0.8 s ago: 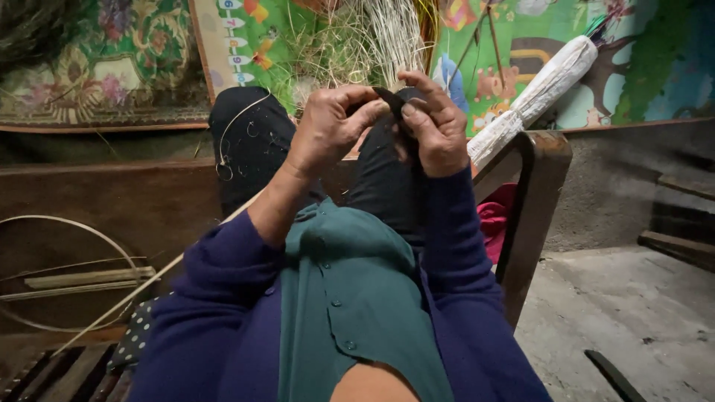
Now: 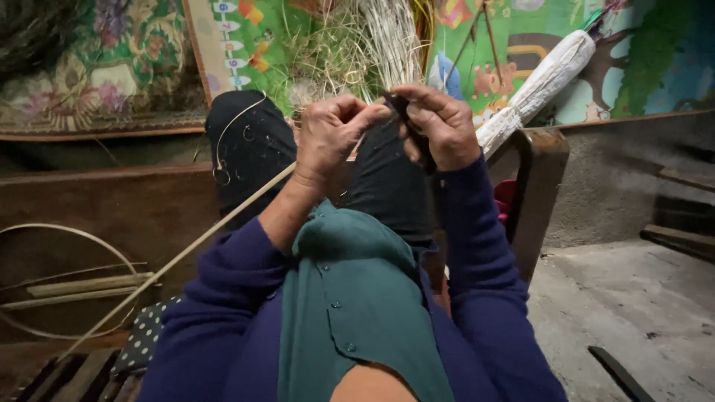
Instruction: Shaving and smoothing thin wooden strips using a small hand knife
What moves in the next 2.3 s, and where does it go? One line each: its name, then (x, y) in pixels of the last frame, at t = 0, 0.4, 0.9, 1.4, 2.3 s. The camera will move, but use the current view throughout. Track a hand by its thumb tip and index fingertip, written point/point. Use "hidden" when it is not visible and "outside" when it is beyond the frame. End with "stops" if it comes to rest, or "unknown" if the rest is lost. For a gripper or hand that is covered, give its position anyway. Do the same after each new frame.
small dark hand knife: (414, 132) (408, 147) (383, 166) (388, 167) (393, 167)
left hand: (384, 103)/(379, 111) (367, 103)/(377, 83) (363, 114)/(382, 111) (377, 104)/(382, 106) (373, 113)/(390, 114)
right hand: (410, 106)/(398, 85) (407, 113)/(409, 79) (384, 116)/(388, 80) (393, 112)/(388, 85) (392, 116)/(388, 89)

